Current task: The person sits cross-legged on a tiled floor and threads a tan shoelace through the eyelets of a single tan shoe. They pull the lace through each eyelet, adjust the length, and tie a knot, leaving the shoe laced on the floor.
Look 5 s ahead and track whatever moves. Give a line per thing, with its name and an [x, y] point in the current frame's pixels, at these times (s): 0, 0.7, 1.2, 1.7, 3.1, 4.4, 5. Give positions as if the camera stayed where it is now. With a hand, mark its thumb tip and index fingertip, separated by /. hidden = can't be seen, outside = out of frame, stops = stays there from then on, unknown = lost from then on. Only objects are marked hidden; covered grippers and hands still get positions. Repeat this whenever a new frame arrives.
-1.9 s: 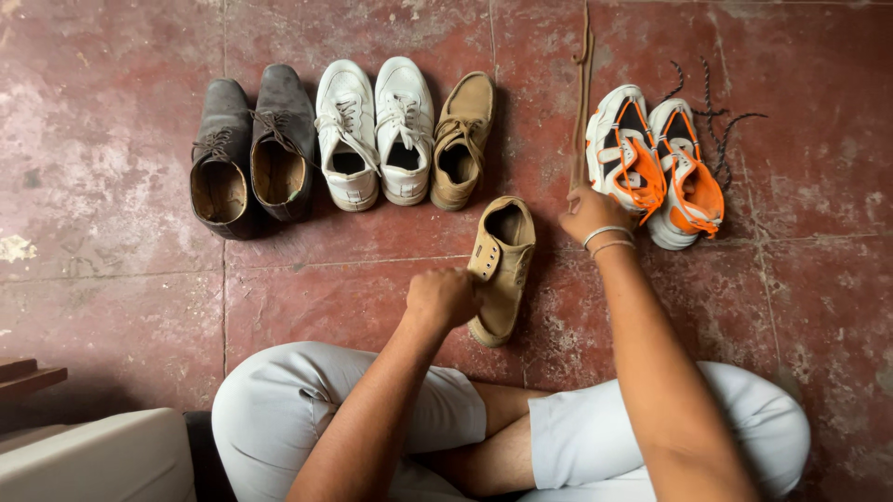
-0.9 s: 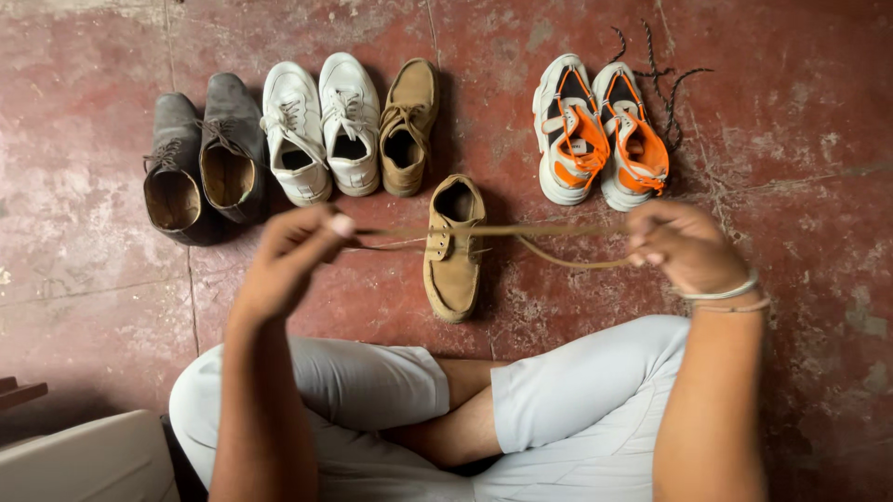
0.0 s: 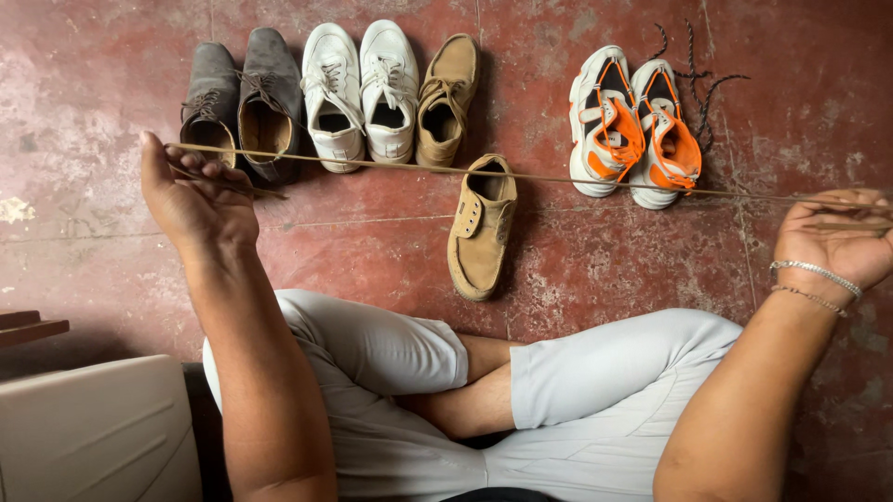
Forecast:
tan shoelace: [523, 176] [545, 191] [531, 212] [504, 230] [537, 260] [474, 245] [473, 246]
left hand: [141, 138]/[172, 160] [219, 142]/[231, 157] [139, 154]/[171, 172] [135, 159]/[163, 168] [246, 133]/[246, 129] [455, 254]/[455, 250] [455, 254]/[456, 250]
right hand: [892, 210]/[877, 222] [882, 223]/[871, 220] [830, 254]/[819, 251] [835, 262]/[823, 262] [853, 225]/[839, 234] [486, 243]/[486, 242] [485, 239]/[484, 240]

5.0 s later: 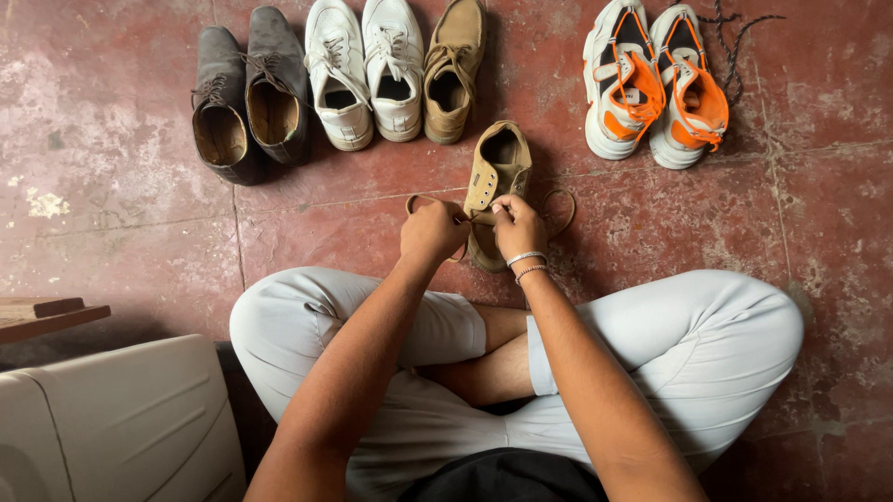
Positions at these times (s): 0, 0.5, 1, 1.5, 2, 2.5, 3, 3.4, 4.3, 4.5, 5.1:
tan shoelace: [481, 215] [489, 220] [488, 223] [486, 214] [551, 197] [555, 196] [557, 193] [558, 193] [492, 206] [495, 211] [411, 224]
left hand: [463, 225]/[464, 220] [478, 222]/[472, 220] [482, 221]/[478, 222] [474, 221]/[463, 222] [477, 207]/[465, 208] [476, 210]/[473, 205] [476, 208]/[473, 202] [475, 208]/[472, 202] [490, 204]/[491, 201] [487, 213]/[485, 206] [496, 208]/[493, 207]
right hand: [494, 206]/[494, 207] [500, 223]/[499, 222] [494, 228]/[499, 219] [498, 222]/[498, 208] [493, 216]/[495, 211] [491, 209]/[490, 199] [489, 206]/[489, 199] [490, 205]/[489, 199] [500, 207]/[495, 203] [506, 202]/[506, 197] [521, 208]/[522, 202]

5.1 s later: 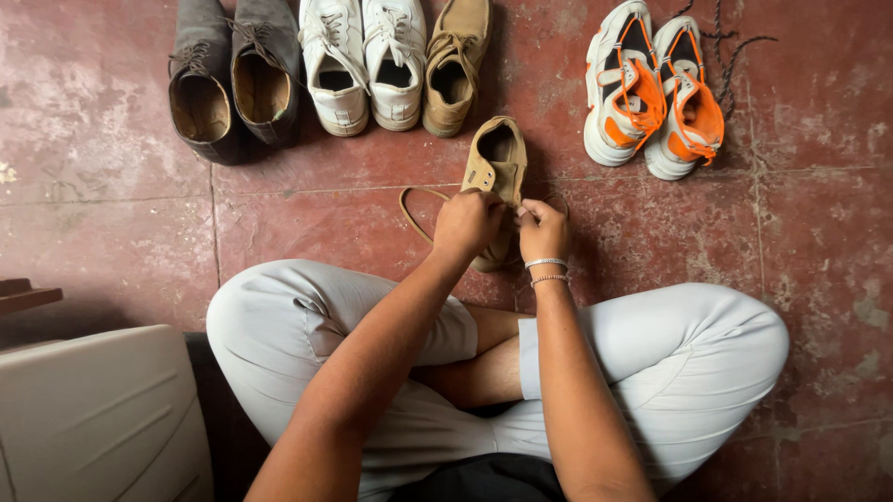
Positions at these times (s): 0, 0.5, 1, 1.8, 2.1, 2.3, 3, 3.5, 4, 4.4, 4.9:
tan shoelace: [409, 216] [409, 216] [408, 214] [409, 214] [409, 214] [407, 210] [410, 200] [408, 200] [534, 209] stops
left hand: [500, 206]/[496, 205] [502, 210]/[496, 209] [509, 215]/[502, 211] [506, 213]/[502, 210] [506, 209]/[506, 203] [485, 192]/[479, 182] [468, 229]/[456, 224] [453, 232]/[445, 228] [475, 232]/[469, 225] [484, 201]/[465, 200] [471, 208]/[462, 199]
right hand: [523, 208]/[523, 201] [520, 211]/[523, 203] [521, 210]/[523, 203] [523, 211]/[522, 203] [521, 212]/[522, 210] [534, 210]/[534, 210] [538, 197]/[544, 199] [531, 194]/[536, 195] [488, 216]/[487, 214] [500, 209]/[496, 210] [492, 214]/[494, 208]

